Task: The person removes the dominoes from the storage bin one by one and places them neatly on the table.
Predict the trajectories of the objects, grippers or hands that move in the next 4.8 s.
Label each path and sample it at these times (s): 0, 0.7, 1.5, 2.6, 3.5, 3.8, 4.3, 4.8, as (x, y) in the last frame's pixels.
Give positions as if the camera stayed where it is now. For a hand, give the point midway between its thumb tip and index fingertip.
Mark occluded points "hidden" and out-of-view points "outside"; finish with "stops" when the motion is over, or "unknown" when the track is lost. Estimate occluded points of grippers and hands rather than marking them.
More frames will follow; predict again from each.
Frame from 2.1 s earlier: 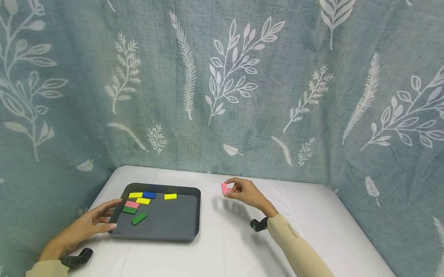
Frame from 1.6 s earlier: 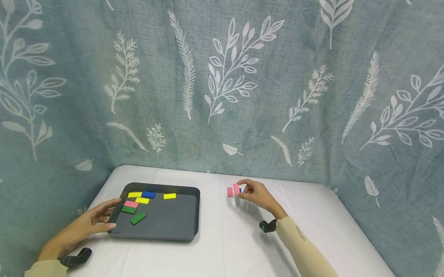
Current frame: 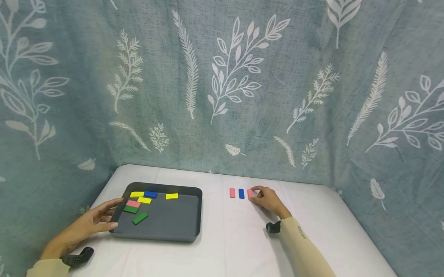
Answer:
right hand: (255, 192) (255, 190) (227, 182) (185, 184) (166, 196) (164, 196) (164, 201) (160, 198)

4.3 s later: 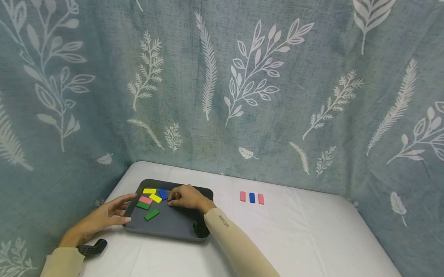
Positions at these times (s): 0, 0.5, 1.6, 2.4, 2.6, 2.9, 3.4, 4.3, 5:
blue domino: (163, 194) (161, 195) (163, 200) (176, 194) (182, 194) (190, 193) (203, 191) (240, 189) (262, 194)
right hand: (175, 199) (172, 197) (171, 199) (184, 193) (189, 192) (197, 192) (209, 189) (244, 188) (265, 193)

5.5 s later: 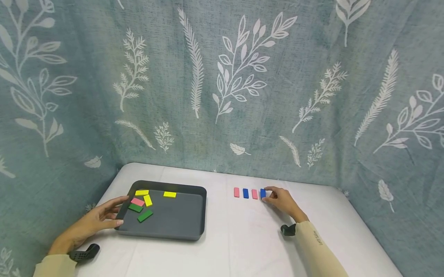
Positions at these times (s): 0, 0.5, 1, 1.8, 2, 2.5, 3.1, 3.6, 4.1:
right hand: (267, 192) (268, 192) (267, 193) (262, 187) (254, 186) (230, 184) (208, 183) (193, 186) (188, 188)

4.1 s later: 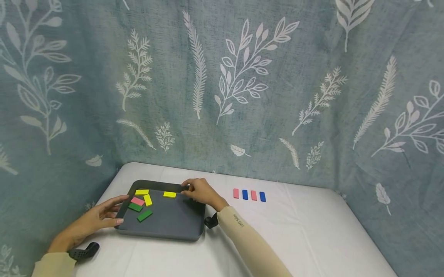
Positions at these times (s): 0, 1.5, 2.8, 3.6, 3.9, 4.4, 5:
yellow domino: (170, 195) (166, 198) (174, 195) (203, 189) (218, 190) (239, 193) (257, 194)
right hand: (188, 188) (177, 200) (181, 194) (210, 188) (224, 190) (244, 192) (261, 194)

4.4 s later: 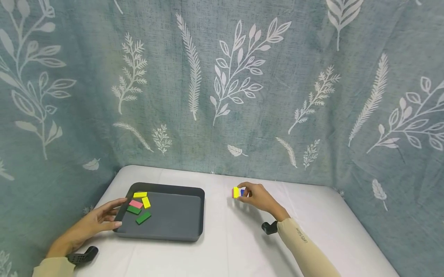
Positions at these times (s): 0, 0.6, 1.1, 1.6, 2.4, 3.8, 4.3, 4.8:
yellow domino: (237, 192) (255, 194) (268, 196) stops
right hand: (242, 192) (259, 193) (272, 195) (275, 195) (274, 195) (228, 184) (207, 183) (187, 186)

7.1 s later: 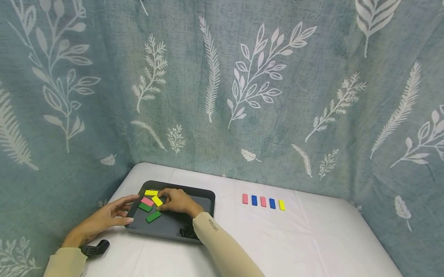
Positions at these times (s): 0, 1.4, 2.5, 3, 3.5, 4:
yellow domino: (157, 201) (155, 206) (175, 197) (189, 195) (208, 196) (226, 200)
right hand: (165, 200) (164, 204) (182, 196) (196, 193) (214, 195) (232, 199)

